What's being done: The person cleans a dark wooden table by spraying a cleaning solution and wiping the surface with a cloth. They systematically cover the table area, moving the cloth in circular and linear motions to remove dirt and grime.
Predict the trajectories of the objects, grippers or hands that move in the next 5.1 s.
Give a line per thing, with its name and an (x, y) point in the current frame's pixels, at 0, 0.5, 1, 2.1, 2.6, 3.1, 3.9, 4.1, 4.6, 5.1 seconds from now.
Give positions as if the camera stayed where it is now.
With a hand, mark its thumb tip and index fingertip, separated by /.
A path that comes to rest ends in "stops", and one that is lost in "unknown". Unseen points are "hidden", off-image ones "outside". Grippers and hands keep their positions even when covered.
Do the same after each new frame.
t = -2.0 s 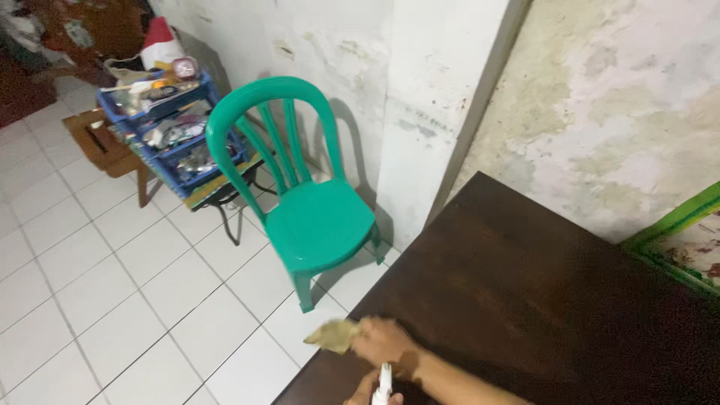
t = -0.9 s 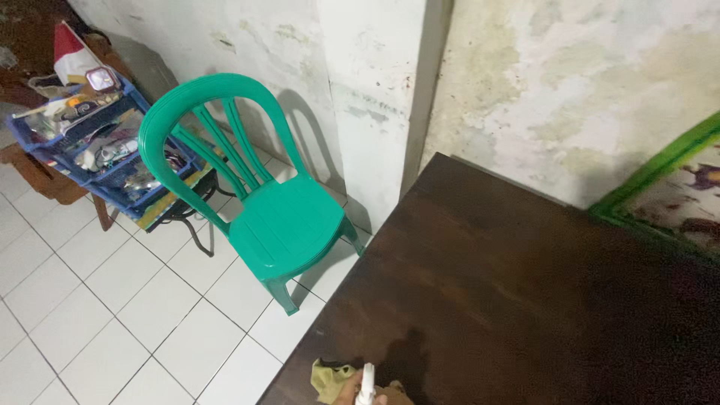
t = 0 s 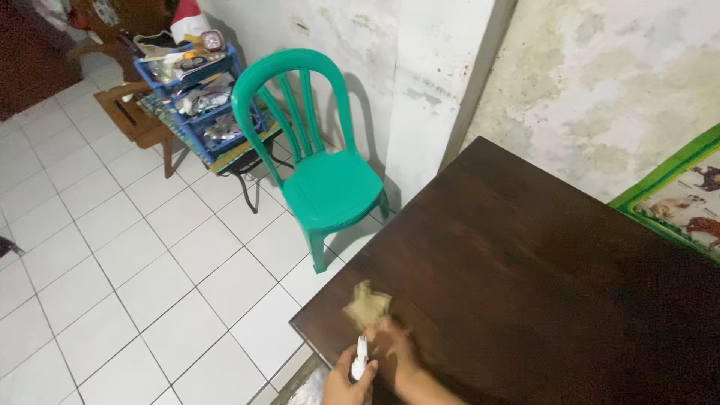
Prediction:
yellowish cleaning cloth: (367, 307) (404, 231) (332, 309) (486, 330) (482, 345) (618, 346) outside outside outside outside
spray bottle with white nozzle: (360, 367) (340, 380) (349, 379) outside outside outside outside outside outside outside
left hand: (373, 366)/(359, 346) (355, 376)/(338, 356) (365, 376)/(349, 358) outside/(436, 380) outside/(455, 387) outside outside outside outside outside
right hand: (371, 336)/(376, 332) (409, 244)/(419, 241) (359, 318)/(364, 315) (515, 356)/(518, 359) (504, 394)/(503, 371) (634, 391)/(647, 396) outside outside outside outside

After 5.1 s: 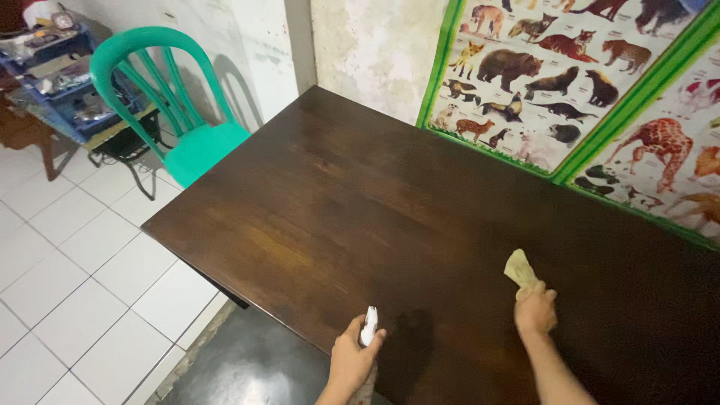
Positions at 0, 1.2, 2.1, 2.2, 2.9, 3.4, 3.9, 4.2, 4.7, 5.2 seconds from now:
yellowish cleaning cloth: (521, 270) (346, 254) (354, 202) (295, 231) (401, 209) (206, 283) (347, 186) (204, 234) (311, 131) (233, 166)
spray bottle with white nozzle: (368, 340) (354, 344) (327, 347) (321, 345) (257, 344) (222, 343) (223, 308) (228, 286) (239, 267) (237, 267)
left hand: (382, 332)/(366, 316) (368, 338)/(349, 324) (340, 341)/(321, 328) (333, 339)/(316, 326) (269, 337)/(257, 322) (234, 336)/(224, 323) (233, 301)/(223, 292) (237, 280)/(229, 271) (245, 261)/(236, 255) (245, 261)/(236, 254)
right hand: (521, 286)/(537, 283) (357, 274)/(362, 267) (352, 219)/(359, 218) (299, 256)/(306, 248) (386, 222)/(403, 217) (221, 289)/(208, 280) (345, 194)/(353, 196) (224, 247)/(221, 241) (320, 135)/(326, 138) (227, 187)/(232, 179)

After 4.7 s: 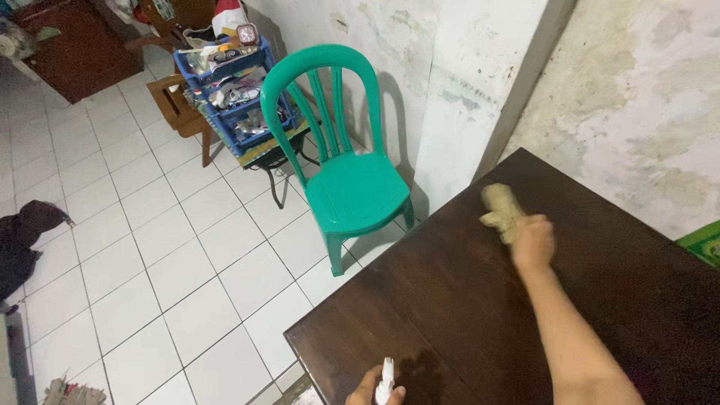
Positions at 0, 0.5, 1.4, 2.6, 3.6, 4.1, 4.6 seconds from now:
yellowish cleaning cloth: (503, 210) (399, 247) (548, 319) outside outside outside outside
spray bottle with white nozzle: (385, 389) (385, 393) outside outside outside outside outside
left hand: (396, 389)/(380, 363) (398, 395)/(383, 365) outside outside outside outside outside
right hand: (518, 221)/(523, 224) (387, 273)/(394, 262) (538, 342)/(546, 338) outside outside outside outside

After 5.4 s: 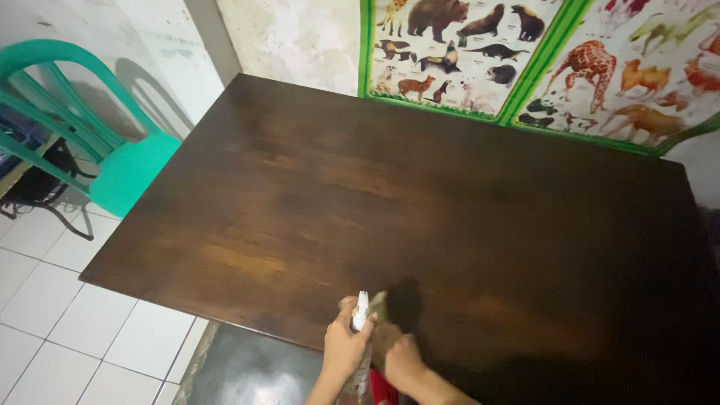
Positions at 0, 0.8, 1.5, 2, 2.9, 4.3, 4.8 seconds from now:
yellowish cleaning cloth: (378, 308) (443, 308) (576, 240) (382, 263) (374, 176) (388, 123) (396, 144)
spray bottle with white nozzle: (359, 327) (368, 346) (414, 323) (418, 313) (406, 285) (389, 289) (389, 284)
left hand: (375, 316)/(358, 299) (385, 337)/(369, 317) (429, 311)/(408, 297) (433, 303)/(411, 293) (419, 276)/(398, 267) (400, 282)/(378, 271) (401, 274)/(380, 265)
right hand: (390, 342)/(387, 323) (443, 345)/(450, 342) (570, 254)/(584, 252) (401, 275)/(398, 274) (383, 187)/(379, 182) (400, 131)/(396, 120) (403, 152)/(401, 152)

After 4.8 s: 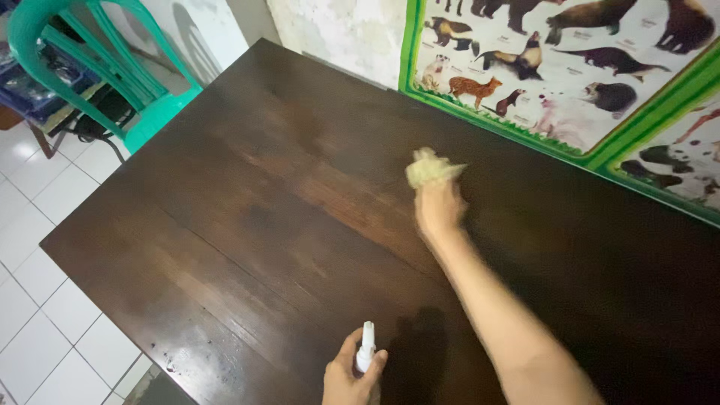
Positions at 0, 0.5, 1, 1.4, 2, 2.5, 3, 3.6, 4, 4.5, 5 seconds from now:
yellowish cleaning cloth: (432, 170) (434, 210) (485, 242) (365, 303) (461, 306) (438, 321) (457, 297) (372, 231) (400, 227) (240, 289) (356, 174)
spray bottle with white nozzle: (366, 358) (351, 376) (331, 386) (309, 378) (299, 380) (293, 381) (289, 386) (237, 374) (245, 354) (206, 356) (182, 339)
left hand: (382, 352)/(365, 326) (369, 371)/(349, 346) (347, 381)/(332, 355) (326, 373)/(317, 346) (316, 374)/(311, 344) (311, 372)/(306, 344) (305, 376)/(297, 347) (251, 361)/(247, 339) (259, 336)/(257, 327) (217, 343)/(207, 325) (192, 324)/(189, 306)
right hand: (437, 183)/(436, 181) (451, 231)/(455, 231) (481, 261)/(482, 257) (384, 328)/(378, 316) (448, 330)/(449, 330) (450, 349)/(462, 355) (436, 301)/(433, 295) (391, 254)/(398, 239) (387, 232)/(393, 236) (257, 299)/(261, 292) (347, 195)/(353, 182)

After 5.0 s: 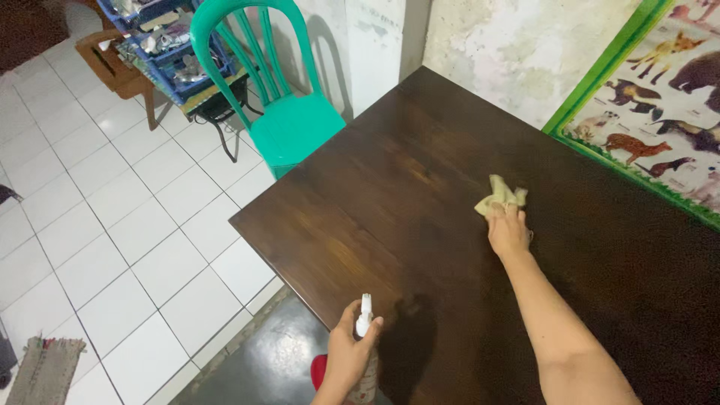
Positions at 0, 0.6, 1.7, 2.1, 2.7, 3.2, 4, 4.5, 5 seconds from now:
yellowish cleaning cloth: (499, 199) (376, 271) (443, 108) (344, 146) (425, 109) (513, 106) (285, 222) (438, 179) (282, 240)
spray bottle with white nozzle: (363, 331) (327, 286) (332, 230) (340, 217) (355, 219) (347, 233) (291, 274) (278, 283) (271, 289)
left hand: (378, 318)/(362, 300) (341, 278)/(332, 260) (343, 223)/(333, 213) (352, 211)/(342, 203) (366, 214)/(357, 203) (359, 228)/(348, 216) (304, 269)/(296, 257) (291, 276)/(284, 269) (281, 282)/(278, 280)
right hand: (488, 217)/(493, 206) (392, 281)/(394, 272) (440, 122)/(439, 117) (363, 157)/(354, 156) (427, 124)/(435, 121) (506, 116)/(507, 108) (307, 248)/(300, 227) (428, 195)/(433, 194) (300, 257)/(294, 249)

